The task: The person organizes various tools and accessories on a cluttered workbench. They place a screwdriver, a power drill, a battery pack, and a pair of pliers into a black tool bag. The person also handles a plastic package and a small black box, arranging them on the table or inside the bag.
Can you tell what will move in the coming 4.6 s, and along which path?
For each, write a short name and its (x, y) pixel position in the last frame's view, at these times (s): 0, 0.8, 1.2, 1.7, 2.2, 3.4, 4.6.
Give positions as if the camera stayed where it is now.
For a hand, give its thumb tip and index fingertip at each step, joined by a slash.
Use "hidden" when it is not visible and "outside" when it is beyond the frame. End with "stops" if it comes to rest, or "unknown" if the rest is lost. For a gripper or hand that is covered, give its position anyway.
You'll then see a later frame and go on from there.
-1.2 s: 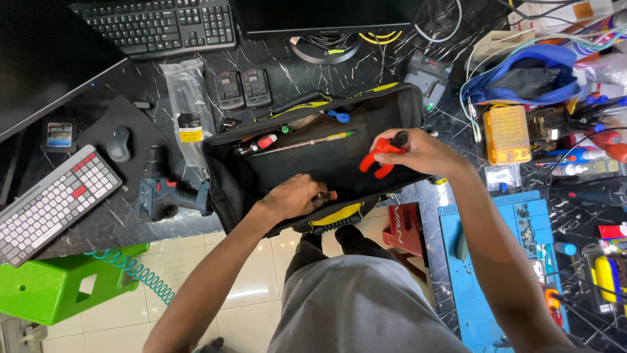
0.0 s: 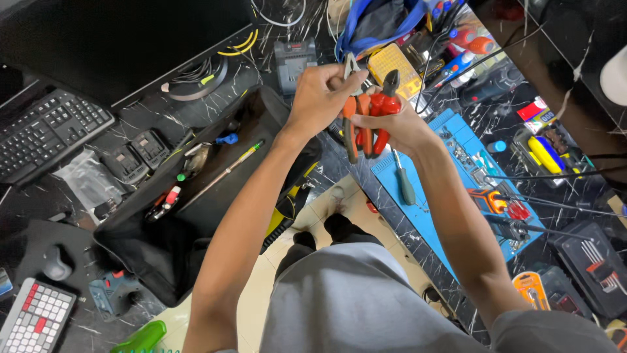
red-handled cutting pliers: (383, 110) (361, 108) (373, 115) stops
orange plastic tool package: (531, 291) (531, 291) (531, 291) (531, 291) (531, 291) (550, 292) (577, 336)
small black and red measuring device: hidden hidden (575, 310) (575, 310) (575, 310) (559, 319) outside
dark plastic organizer box: (560, 292) (560, 292) (560, 292) (560, 292) (560, 292) (560, 292) (543, 324)
left hand: (365, 78)/(333, 103) (323, 150)/(332, 139) (340, 159)/(344, 145) (402, 242)/(410, 231) (497, 339)/(498, 313) (551, 347)/(562, 317) outside/(507, 313)
right hand: (352, 125)/(364, 115) (337, 120)/(367, 103) (343, 118)/(374, 101) (414, 225)/(438, 223) (498, 319)/(523, 322) (544, 333)/(575, 336) outside

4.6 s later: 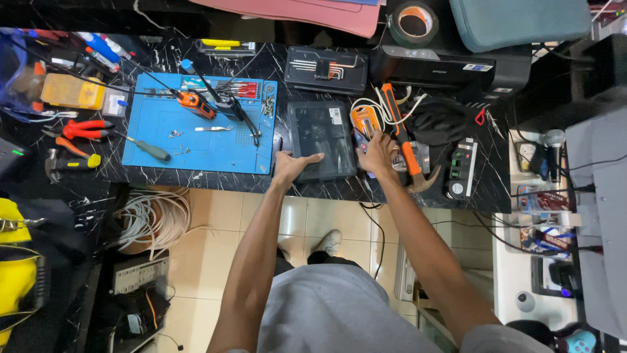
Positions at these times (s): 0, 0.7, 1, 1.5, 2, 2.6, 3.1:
orange plastic tool package: (366, 124) (371, 137) (371, 137) (371, 137) hidden hidden hidden
small black and red measuring device: (364, 149) (347, 147) (347, 147) (347, 147) hidden hidden hidden
dark plastic organizer box: (321, 140) (275, 159) (196, 225) (46, 298) outside (16, 264) (41, 246)
black and yellow tool bag: (34, 270) (34, 270) (34, 270) (34, 270) (16, 264) outside (5, 265)
left hand: (325, 156)/(292, 158) (257, 185)/(258, 170) (160, 262)/(171, 235) outside outside outside (20, 296)/(23, 292)
right hand: (354, 153)/(372, 135) (300, 147)/(296, 145) (233, 169)/(209, 190) (42, 258)/(62, 246) outside outside/(2, 236) outside/(12, 227)

